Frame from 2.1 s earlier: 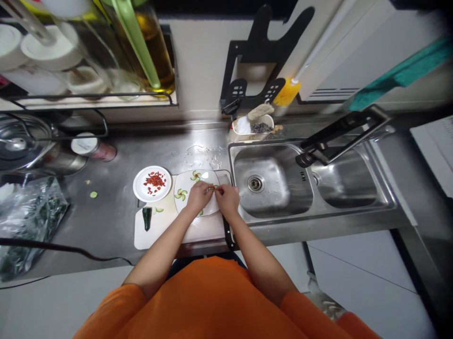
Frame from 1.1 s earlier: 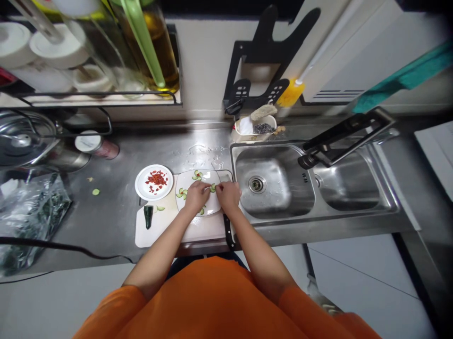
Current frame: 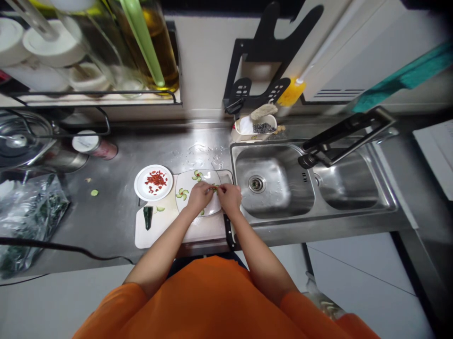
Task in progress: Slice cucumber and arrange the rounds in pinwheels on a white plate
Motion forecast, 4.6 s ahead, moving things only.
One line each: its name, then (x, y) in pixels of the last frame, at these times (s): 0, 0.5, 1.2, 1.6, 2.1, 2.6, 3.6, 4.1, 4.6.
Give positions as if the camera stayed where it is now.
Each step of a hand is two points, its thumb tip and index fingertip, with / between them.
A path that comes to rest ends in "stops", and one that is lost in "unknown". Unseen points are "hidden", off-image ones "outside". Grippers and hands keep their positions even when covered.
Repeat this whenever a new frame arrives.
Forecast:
left hand: (211, 190)/(216, 187) (210, 189)/(215, 187) (210, 189)/(214, 186) (186, 199)/(188, 193) (180, 211)/(178, 206) (184, 212)/(184, 206) (183, 210)/(181, 204) (180, 210)/(178, 204) (180, 213)/(180, 205)
right hand: (220, 187)/(219, 189) (218, 189)/(217, 189) (221, 189)/(219, 189) (229, 197)/(225, 197) (225, 202)/(221, 196) (225, 200)/(221, 195) (225, 199)/(220, 195) (214, 199)/(218, 193) (211, 202)/(215, 193)

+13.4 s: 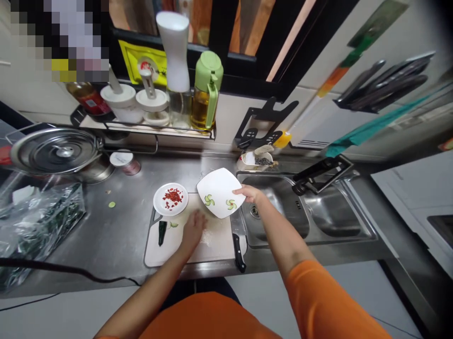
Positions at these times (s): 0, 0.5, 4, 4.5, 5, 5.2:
white square plate: (221, 192) (216, 194) (208, 179) stops
dark green cucumber piece: (162, 232) (162, 232) (161, 230) (160, 230) (204, 233) (207, 230)
left hand: (202, 216)/(202, 213) (235, 213)/(225, 195) (168, 232)/(157, 221) (164, 232)/(156, 221) (202, 236)/(204, 225) (205, 234)/(209, 225)

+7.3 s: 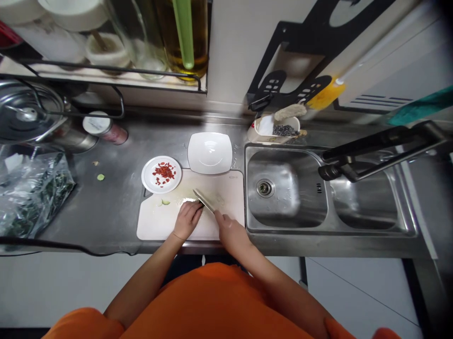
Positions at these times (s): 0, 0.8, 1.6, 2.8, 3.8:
black-handled kitchen knife: (211, 208) (213, 219) (214, 218) (209, 212) (214, 219)
right hand: (225, 224)/(216, 214) (230, 239)/(220, 226) (229, 237)/(220, 226) (223, 227)/(216, 223) (231, 238)/(222, 228)

